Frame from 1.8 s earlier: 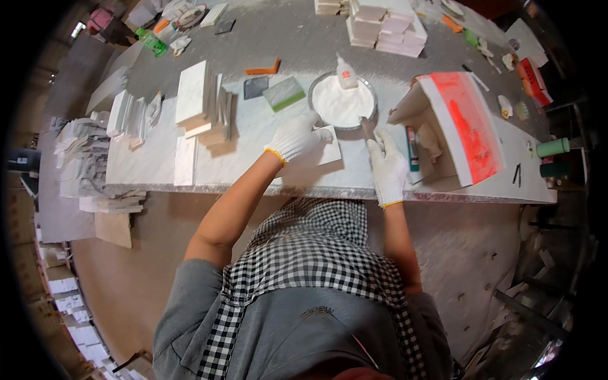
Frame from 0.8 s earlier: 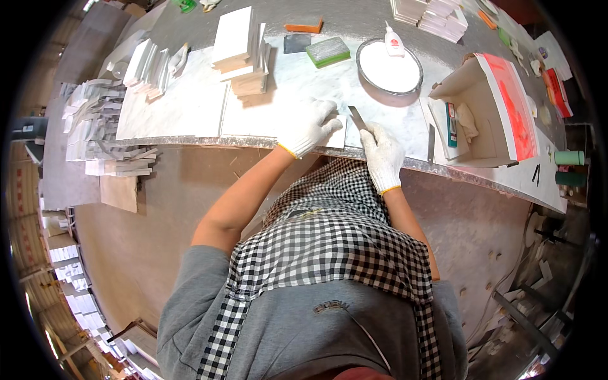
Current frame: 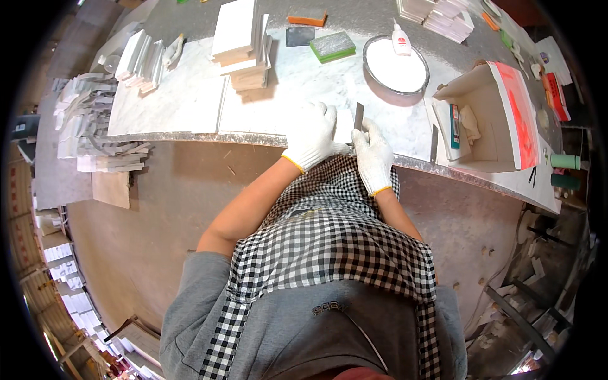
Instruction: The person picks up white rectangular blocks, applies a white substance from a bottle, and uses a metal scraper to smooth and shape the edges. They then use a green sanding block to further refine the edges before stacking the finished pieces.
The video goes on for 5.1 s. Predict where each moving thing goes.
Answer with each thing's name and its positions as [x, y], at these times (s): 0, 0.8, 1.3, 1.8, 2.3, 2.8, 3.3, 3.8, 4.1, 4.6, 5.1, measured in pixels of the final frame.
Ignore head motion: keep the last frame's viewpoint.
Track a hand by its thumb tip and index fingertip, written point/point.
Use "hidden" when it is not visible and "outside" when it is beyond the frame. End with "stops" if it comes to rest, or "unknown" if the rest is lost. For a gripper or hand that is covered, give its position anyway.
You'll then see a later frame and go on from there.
left hand: [343, 148]/[328, 114] [347, 144]/[330, 118] [348, 147]/[330, 119] [348, 145]/[330, 118] [346, 150]/[328, 116] [345, 148]/[328, 118] [328, 149]/[328, 116] [316, 146]/[337, 105] stops
right hand: [353, 134]/[360, 123] [351, 134]/[356, 116] [351, 135]/[355, 117] [351, 137]/[352, 117] [361, 134]/[364, 117] [351, 134]/[352, 115] [370, 131]/[368, 130] [362, 127]/[364, 126] [360, 126]/[362, 124] [356, 128]/[359, 127] [355, 126]/[359, 126]

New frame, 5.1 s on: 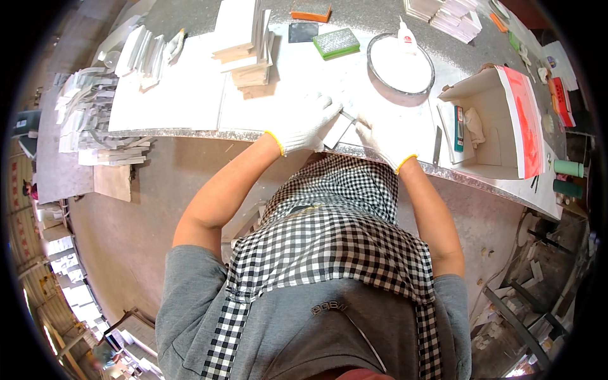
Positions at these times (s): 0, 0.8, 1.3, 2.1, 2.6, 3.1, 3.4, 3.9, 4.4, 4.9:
white rectangular tile: [322, 123] [326, 129] [326, 129] [328, 130] [328, 132] [331, 129] [329, 126] [328, 133] [331, 135] [337, 131]
flat metal scraper: [351, 119] [354, 112] [355, 114] [352, 109] [352, 112] [353, 120] [358, 119] [340, 98] [341, 95] [354, 85]
left hand: [316, 145]/[338, 106] [343, 154]/[329, 117] [344, 154]/[331, 117] [342, 155]/[334, 116] [343, 156]/[333, 116] [339, 153]/[333, 115] [337, 151]/[326, 103] [335, 160]/[326, 104] [336, 161]/[328, 107] [344, 154]/[332, 103]
right hand: [357, 125]/[362, 125] [356, 127]/[359, 127] [357, 130]/[359, 129] [355, 124]/[358, 128] [356, 126]/[359, 130] [357, 134]/[362, 136] [366, 134]/[367, 134] [353, 113]/[348, 115] [354, 111]/[348, 113] [365, 99]/[360, 100]

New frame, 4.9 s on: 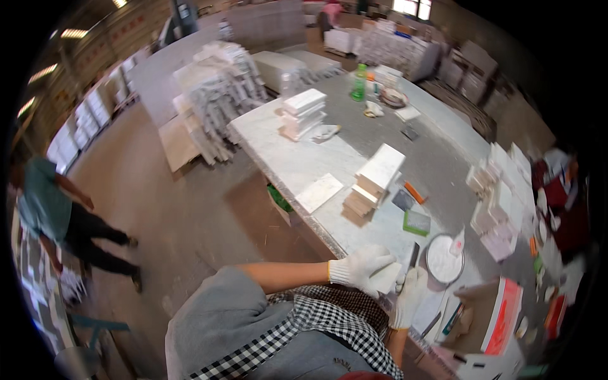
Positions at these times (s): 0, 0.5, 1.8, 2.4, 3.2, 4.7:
white rectangular tile: [385, 277] [382, 275] [368, 269] [361, 274] [356, 280] [352, 279]
flat metal scraper: [413, 257] [406, 254] [407, 261] [403, 247] [396, 256] [390, 253]
left hand: [377, 294]/[395, 260] [378, 290]/[390, 259] [373, 254]/[387, 255] [373, 251]/[382, 259] [367, 255]/[375, 265] [361, 252]/[373, 263]
right hand: [413, 270]/[409, 269] [408, 270]/[406, 265] [407, 272]/[401, 270] [403, 259]/[397, 257] [395, 267]/[388, 270] [387, 268]/[382, 268]

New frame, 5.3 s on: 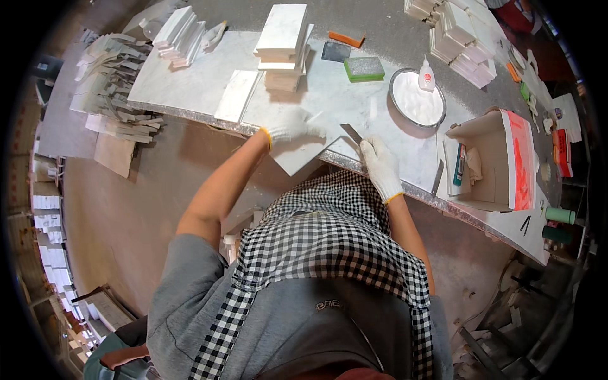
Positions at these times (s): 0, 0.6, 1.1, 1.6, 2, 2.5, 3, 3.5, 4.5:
white rectangular tile: [304, 147] [319, 126] [321, 126] [321, 128] [319, 129] [318, 128] [310, 125] [308, 130] [309, 115]
flat metal scraper: [353, 135] [349, 132] [349, 132] [347, 130] [342, 129] [345, 131] [337, 128] [305, 156] [367, 134]
left hand: [326, 138]/[316, 138] [327, 142]/[314, 116] [327, 146]/[317, 115] [327, 146]/[318, 115] [328, 144]/[318, 115] [326, 143]/[316, 115] [325, 136]/[321, 111] [295, 181]/[304, 151] [289, 125]/[304, 113]
right hand: [366, 143]/[363, 143] [355, 138]/[356, 129] [352, 141]/[353, 126] [350, 140]/[351, 128] [342, 139]/[344, 124] [347, 140]/[348, 127] [342, 142]/[345, 125] [312, 171]/[310, 148] [378, 145]/[378, 143]

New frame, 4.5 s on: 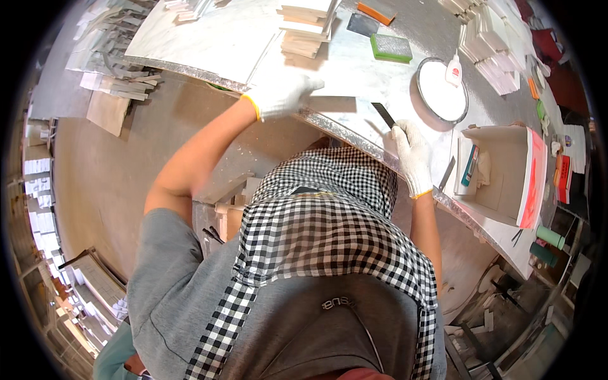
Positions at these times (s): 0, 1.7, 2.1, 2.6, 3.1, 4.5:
white rectangular tile: [325, 85] [336, 80] [331, 76] [331, 74] [335, 82] [323, 147]
flat metal scraper: [385, 116] [354, 101] [342, 92] [385, 99] [390, 115] [390, 104]
left hand: [302, 93]/[320, 83] [306, 84]/[303, 82] [306, 81]/[302, 79] [308, 88]/[301, 80] [334, 101]/[325, 93] [337, 139]/[332, 137]
right hand: [395, 129]/[394, 127] [370, 100]/[370, 98] [359, 93]/[362, 95] [394, 112]/[390, 116] [391, 132]/[387, 131] [381, 116]/[382, 109]

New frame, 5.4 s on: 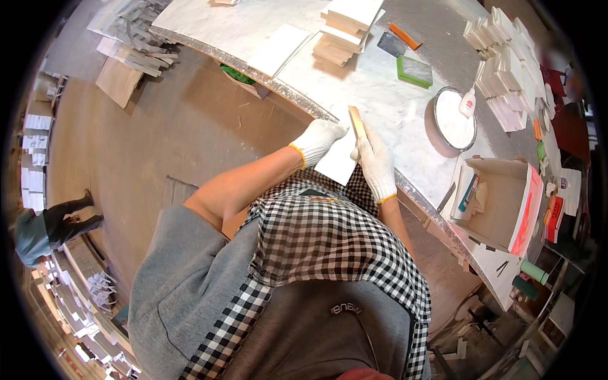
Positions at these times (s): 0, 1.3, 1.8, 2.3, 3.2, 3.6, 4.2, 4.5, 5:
white rectangular tile: [341, 154] [340, 154] [340, 153] [342, 152] [357, 160] [357, 160] [362, 159] [380, 149] [366, 161]
flat metal scraper: [357, 123] [357, 125] [355, 126] [408, 137] [410, 136] [401, 133] [392, 139] [407, 140] [433, 143]
left hand: [348, 126]/[345, 138] [347, 128]/[345, 138] [347, 127]/[343, 139] [355, 138]/[349, 145] [361, 136]/[366, 141] [361, 134]/[367, 140] [372, 144]/[368, 133] [378, 182]/[373, 112] [379, 168]/[381, 150]
right hand: [363, 139]/[363, 122] [363, 139]/[364, 121] [361, 139]/[360, 122] [407, 154]/[409, 140] [408, 154]/[399, 153] [402, 152]/[398, 141] [379, 155]/[378, 151] [380, 154]/[384, 157] [402, 153]/[410, 146]

